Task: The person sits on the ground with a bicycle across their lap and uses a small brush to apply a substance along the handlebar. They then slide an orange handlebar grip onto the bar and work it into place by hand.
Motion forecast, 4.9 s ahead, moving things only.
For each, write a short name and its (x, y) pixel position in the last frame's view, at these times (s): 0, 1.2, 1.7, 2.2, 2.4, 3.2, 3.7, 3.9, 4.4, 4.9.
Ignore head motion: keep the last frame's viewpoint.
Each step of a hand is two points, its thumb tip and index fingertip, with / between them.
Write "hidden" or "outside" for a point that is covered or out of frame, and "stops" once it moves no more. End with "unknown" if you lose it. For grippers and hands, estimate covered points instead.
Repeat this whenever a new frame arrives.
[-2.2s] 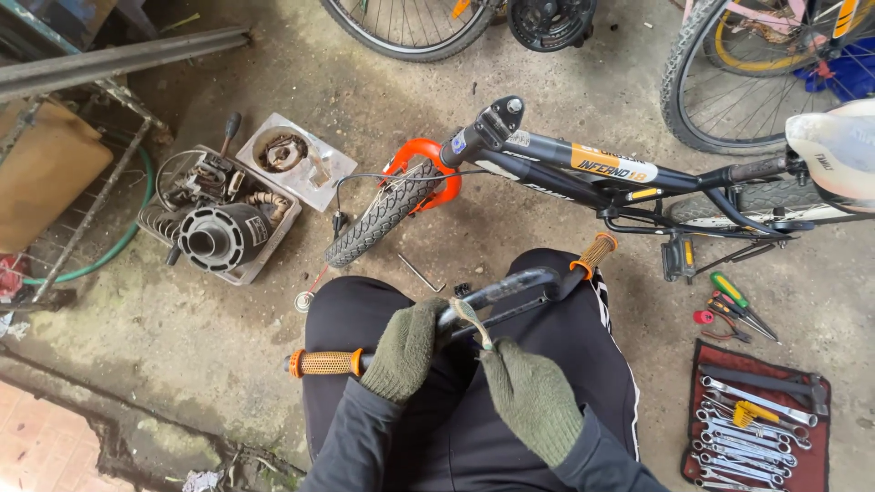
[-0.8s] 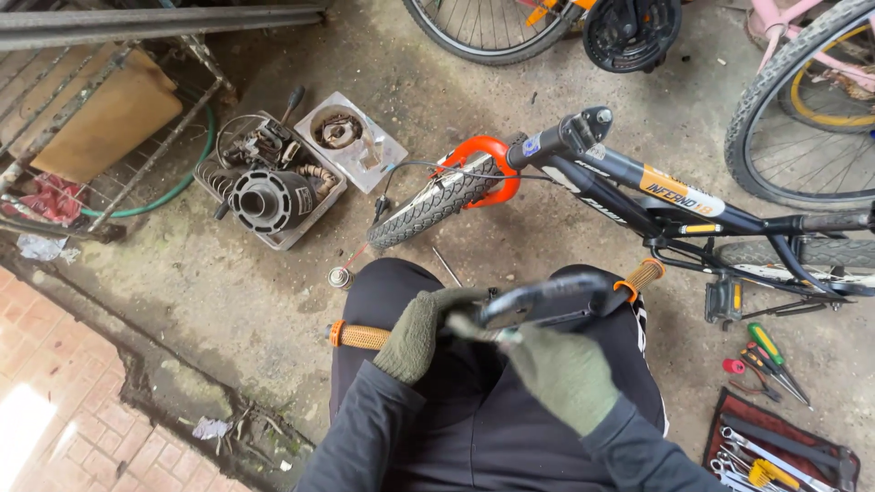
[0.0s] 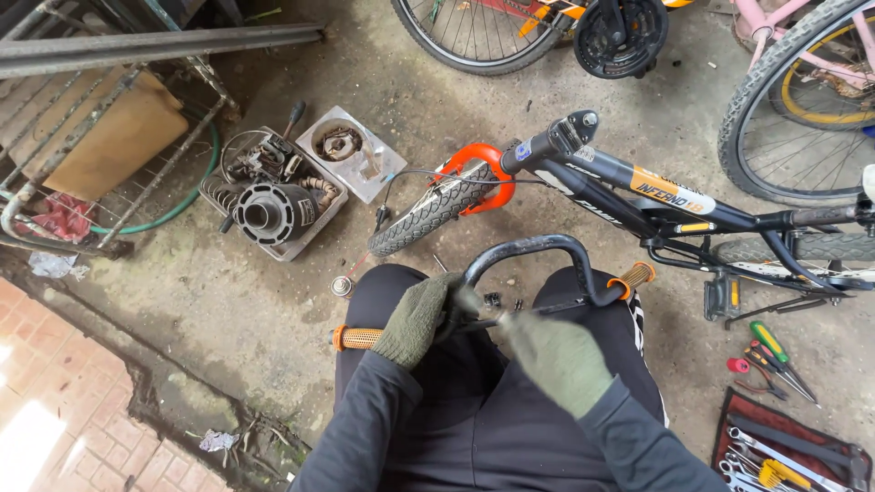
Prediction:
black handlebar with orange grips: (526, 313) (508, 316) stops
green and white toothbrush: (495, 314) (526, 251) (511, 275) (491, 299) (518, 280) (507, 280) (488, 305) (481, 328) (484, 344) (532, 337)
left hand: (457, 289)/(479, 288) (427, 269)/(472, 276) (426, 270)/(464, 280) (440, 287)/(466, 279) (440, 273)/(467, 274) (423, 268)/(470, 275) (409, 271)/(472, 279) (413, 275)/(476, 293) (455, 313)/(469, 295) (453, 318)/(457, 305)
right hand: (512, 325)/(527, 331) (492, 343)/(502, 327) (522, 311)/(531, 304) (502, 341)/(508, 335) (505, 339)/(512, 330) (497, 317)/(510, 313) (503, 327)/(516, 328) (494, 335)/(510, 334) (490, 357)/(506, 356) (537, 361)/(556, 385)

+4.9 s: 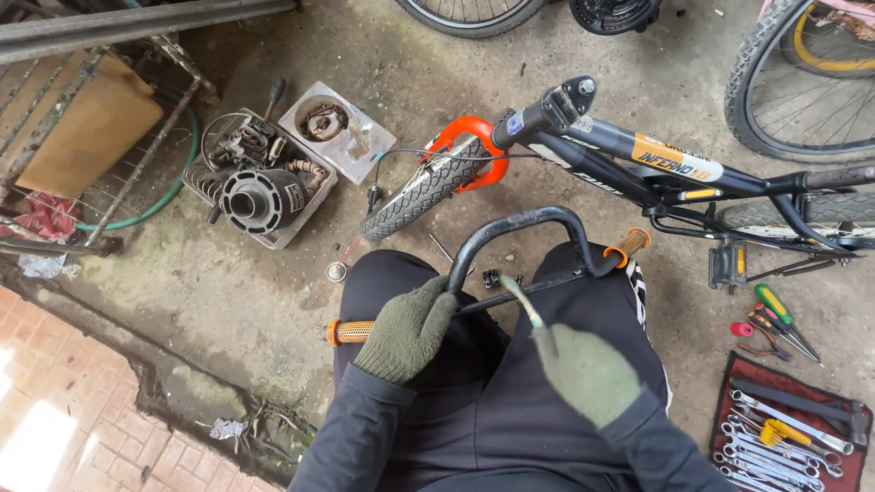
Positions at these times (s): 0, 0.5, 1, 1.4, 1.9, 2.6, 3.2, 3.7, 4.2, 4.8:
black handlebar with orange grips: (511, 295) (517, 303) (523, 302) (525, 304) (545, 296) (545, 292) (553, 300) (552, 299) (558, 307) (564, 326)
green and white toothbrush: (532, 314) (595, 314) (497, 347) (553, 328) (621, 327) (547, 325) (618, 302) (613, 312) (661, 299) (779, 212)
left hand: (447, 303)/(452, 288) (457, 337)/(462, 306) (454, 340)/(469, 283) (483, 337)/(476, 278) (527, 312)/(526, 284) (542, 314)/(536, 282) (543, 327)/(542, 292) (544, 325)/(543, 296) (545, 338)/(549, 302) (435, 347)/(458, 320)
right hand: (538, 339)/(559, 362) (601, 333)/(617, 366) (508, 367)/(532, 385) (560, 354)/(578, 383) (632, 367)/(640, 364) (559, 352)/(559, 355) (613, 336)/(608, 339) (612, 340)/(599, 353) (659, 330)/(641, 329) (694, 285)/(692, 266)

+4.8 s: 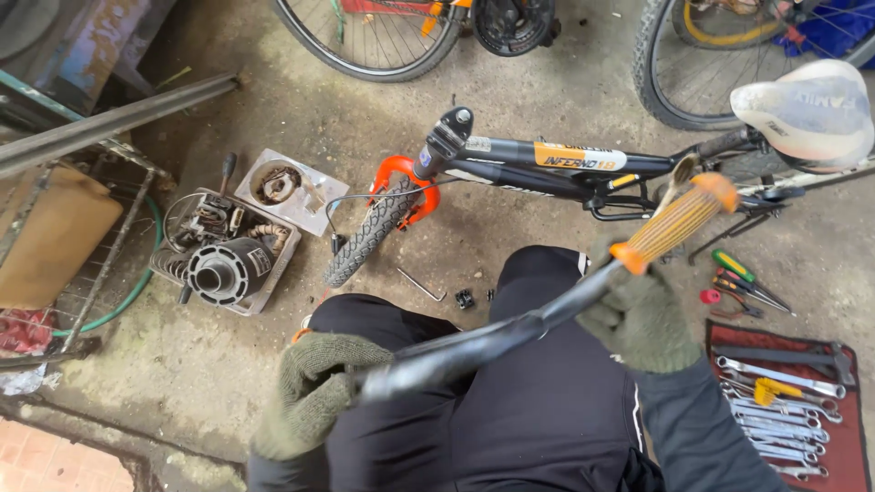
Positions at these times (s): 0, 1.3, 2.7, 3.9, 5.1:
black handlebar with orange grips: (492, 342) (351, 382) (354, 380) (353, 378) (347, 377)
green and white toothbrush: (667, 200) (610, 344) (556, 331) (560, 336) (560, 307)
left hand: (363, 386)/(387, 355) (446, 368)/(452, 329) (445, 370)/(450, 343) (450, 371)/(453, 346) (440, 364)/(444, 335)
right hand: (613, 279)/(609, 262) (643, 381)/(630, 359) (590, 293)/(580, 283) (606, 295)/(599, 283) (631, 277)/(614, 259)

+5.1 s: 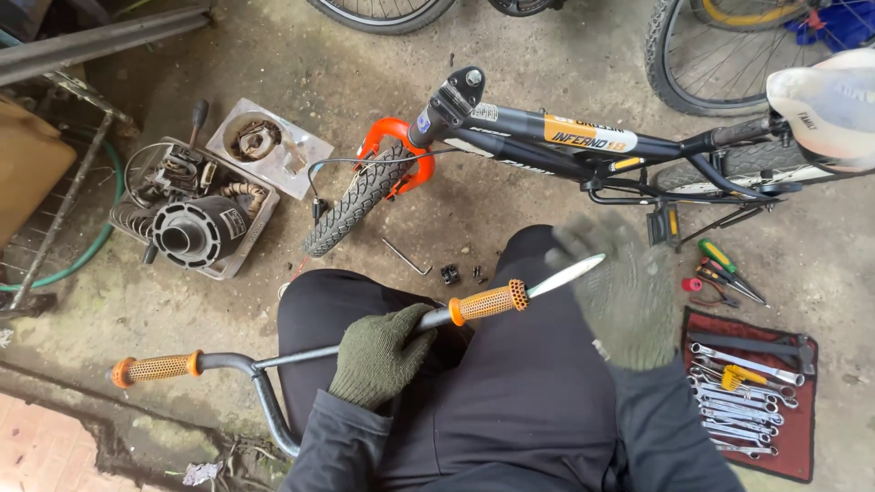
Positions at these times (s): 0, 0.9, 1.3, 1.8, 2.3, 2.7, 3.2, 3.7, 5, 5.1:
green and white toothbrush: (558, 280) (554, 309) (551, 310) (577, 300) (542, 318) (555, 314) (561, 317) (583, 303) (545, 307) (571, 294)
left hand: (428, 337)/(432, 307) (449, 342)/(447, 320) (449, 342)/(449, 318) (447, 339)/(444, 315) (487, 347)/(475, 320) (485, 342)/(474, 316) (485, 343)/(471, 316) (487, 343)/(469, 315) (481, 334)/(468, 307) (480, 333)/(468, 306)
right hand: (636, 249)/(619, 229) (625, 253)/(621, 278) (618, 271)/(626, 298) (697, 268)/(675, 287) (625, 274)/(602, 270) (656, 268)/(632, 262) (644, 270)/(635, 271) (672, 248)/(656, 256) (619, 246)/(603, 235) (654, 237)/(638, 228)

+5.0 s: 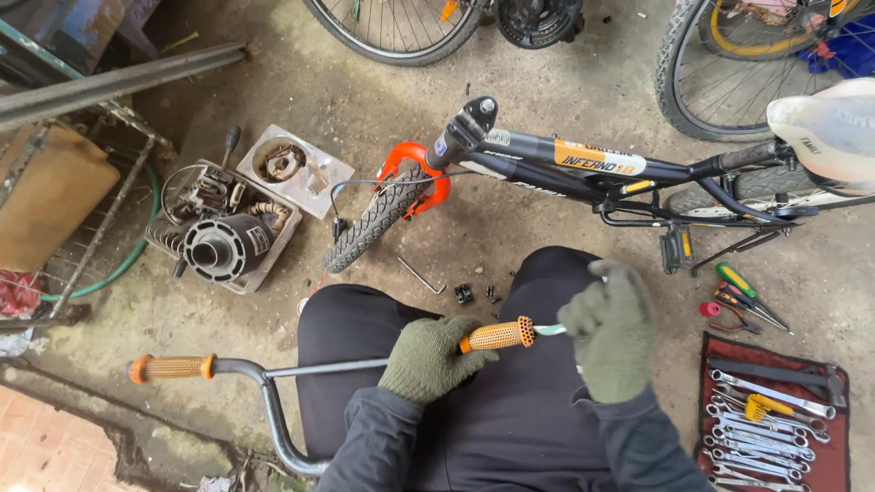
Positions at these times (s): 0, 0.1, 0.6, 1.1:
green and white toothbrush: (551, 329) (577, 318) (564, 326) (553, 338)
right hand: (624, 273)/(608, 262) (657, 266)/(642, 257) (615, 291)/(615, 266) (610, 289)/(609, 270)

